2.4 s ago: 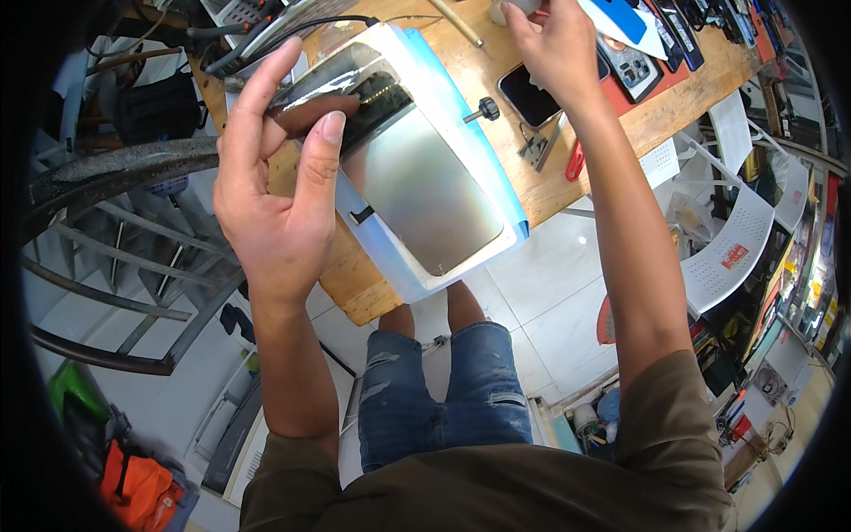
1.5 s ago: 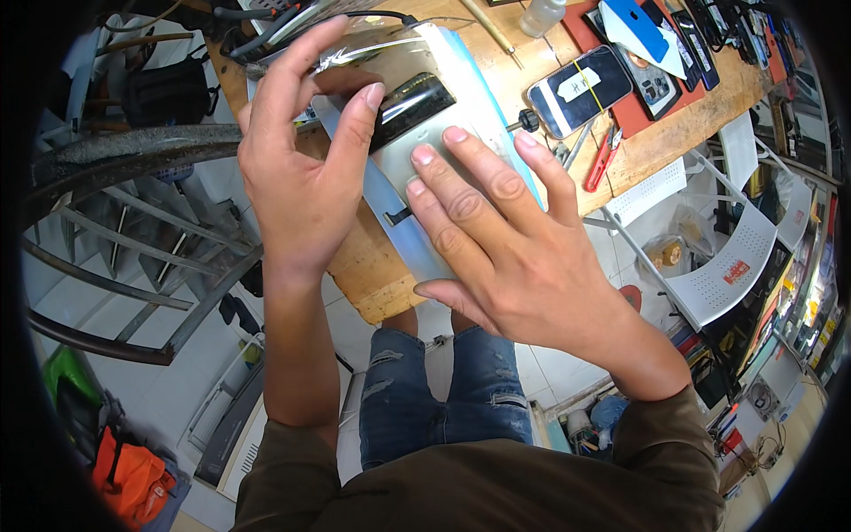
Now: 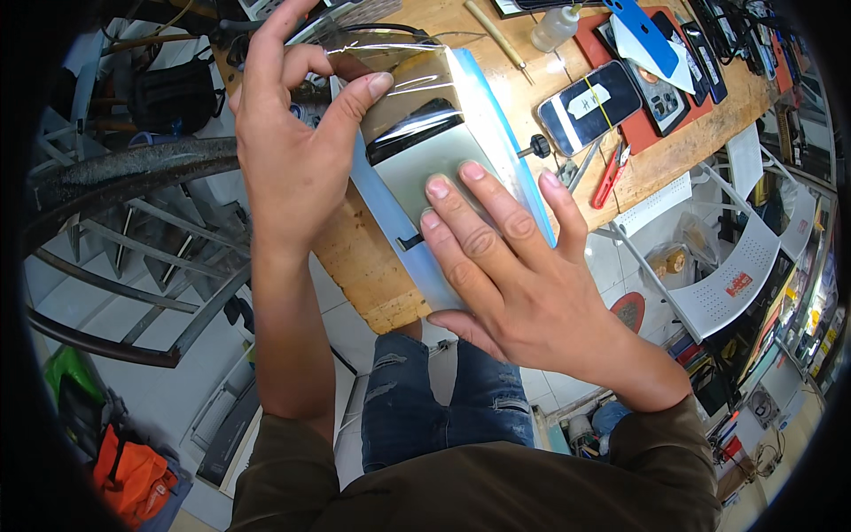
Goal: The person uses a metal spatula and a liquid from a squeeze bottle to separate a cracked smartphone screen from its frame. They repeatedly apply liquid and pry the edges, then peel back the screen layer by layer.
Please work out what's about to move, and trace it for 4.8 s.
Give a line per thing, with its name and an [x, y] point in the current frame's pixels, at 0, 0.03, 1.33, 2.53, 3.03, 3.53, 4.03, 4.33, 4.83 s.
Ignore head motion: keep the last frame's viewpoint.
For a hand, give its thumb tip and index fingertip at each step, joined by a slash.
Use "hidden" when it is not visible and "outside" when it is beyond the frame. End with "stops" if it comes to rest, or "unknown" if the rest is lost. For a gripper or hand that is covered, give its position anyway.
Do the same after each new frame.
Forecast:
small clear squeeze bottle: [555, 29] [555, 29] [596, 241] [562, 21] stops
tinted transparent film sheet: [396, 80] [396, 80] [393, 92] [383, 96] [388, 77] [402, 67] [403, 65] [405, 65] [410, 59]
left hand: [375, 79]/outside [375, 78]/outside [388, 131]/[321, 50] [379, 126]/[291, 52] [383, 101]/[317, 25] [379, 75]/outside [381, 67]/outside [380, 61]/outside [386, 50]/outside
right hand: [439, 321]/[434, 226] [439, 322]/[435, 226] [570, 296]/[571, 216] [548, 33]/[580, 10] [429, 297]/[426, 192] [433, 304]/[432, 200] [434, 303]/[432, 202] stops

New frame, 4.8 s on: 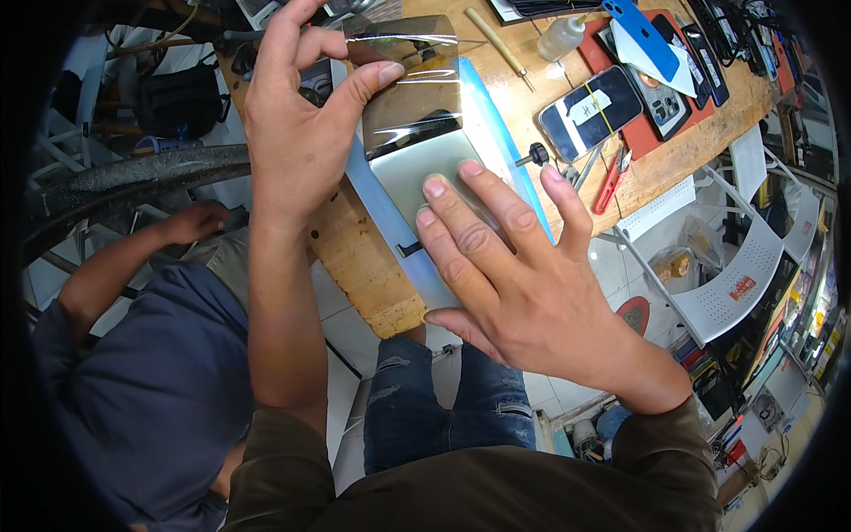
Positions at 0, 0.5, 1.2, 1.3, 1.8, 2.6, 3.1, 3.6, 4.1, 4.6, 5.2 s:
tinted transparent film sheet: [408, 77] [405, 75] [401, 74] [400, 73] [389, 71] [244, 82] [331, 291] [384, 241] [372, 229] [366, 234] [365, 217]
smartphone display panel: [441, 182] [441, 182] [441, 182] [441, 182] [441, 182] [441, 182] [441, 182] [441, 182] [441, 182] [441, 182] [453, 213]
left hand: [385, 68]/outside [384, 60]/outside [378, 59]/outside [374, 58]/outside [362, 54]/outside [218, 118]/[210, 89] [328, 273]/[329, 270] [393, 209]/[398, 225] [391, 197]/[392, 207] [388, 212]/[390, 222] [397, 210]/[397, 214]

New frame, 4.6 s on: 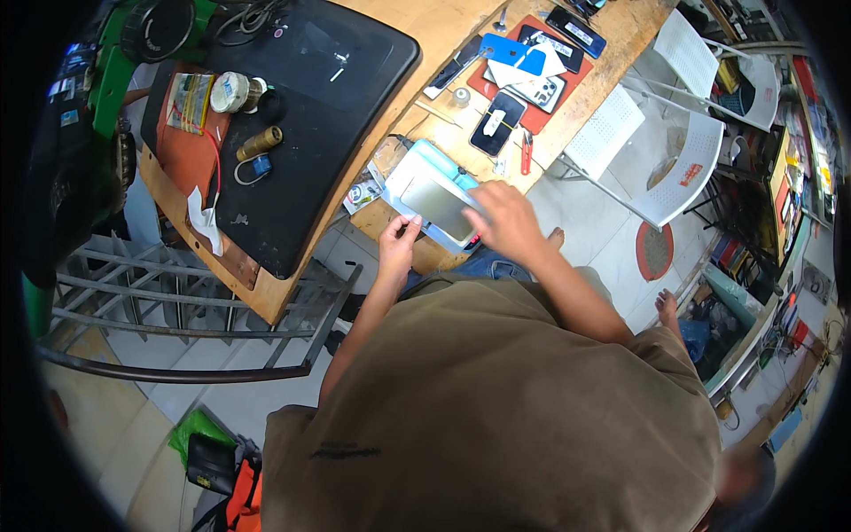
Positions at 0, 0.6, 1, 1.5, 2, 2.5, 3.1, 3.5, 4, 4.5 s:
tinted transparent film sheet: [411, 231] [407, 224] [405, 236] [415, 250] [440, 300] [473, 385] [401, 463] [554, 448] [584, 428] [607, 396]
smartphone display panel: [437, 206] [441, 205] [444, 214] [404, 250] [380, 306] [396, 397] [475, 461] [527, 465] [565, 452] [582, 436]
left hand: [417, 217]/[421, 221] [421, 214]/[423, 216] [408, 234]/[411, 234] [386, 243]/[399, 229] [372, 285]/[391, 302] [424, 370]/[457, 360] [431, 469]/[435, 450] [551, 463]/[553, 446] [580, 445]/[572, 425] [592, 418]/[591, 403]
right hand: [467, 218]/[471, 195] [462, 212]/[459, 198] [460, 220]/[457, 225] [495, 211]/[498, 190] [477, 234]/[469, 197] [414, 390]/[417, 377] [488, 463]/[504, 451] [536, 456]/[549, 447] [574, 442]/[571, 428] [593, 428]/[587, 415]

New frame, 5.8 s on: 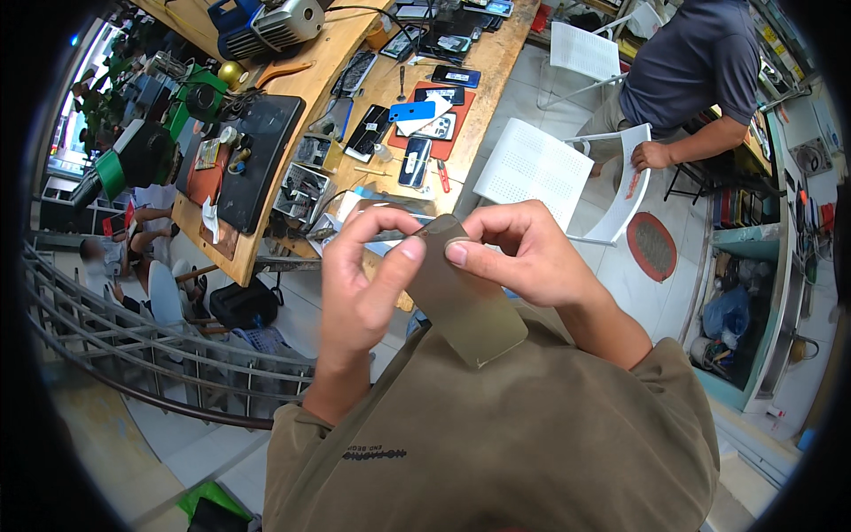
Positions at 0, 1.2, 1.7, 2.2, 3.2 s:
tinted transparent film sheet: [392, 213] [417, 229] [418, 231] [413, 220] [440, 250]
smartphone display panel: [463, 293] [466, 297] [458, 291] [461, 287] [415, 264]
left hand: [413, 242]/[416, 234] [431, 258]/[429, 255] [444, 269]/[433, 257] [433, 260]/[429, 243] [400, 252]/[420, 248]
right hand: [447, 255]/[454, 266] [461, 285]/[467, 274] [464, 285]/[467, 273] [464, 277]/[470, 266] [448, 243]/[442, 234]

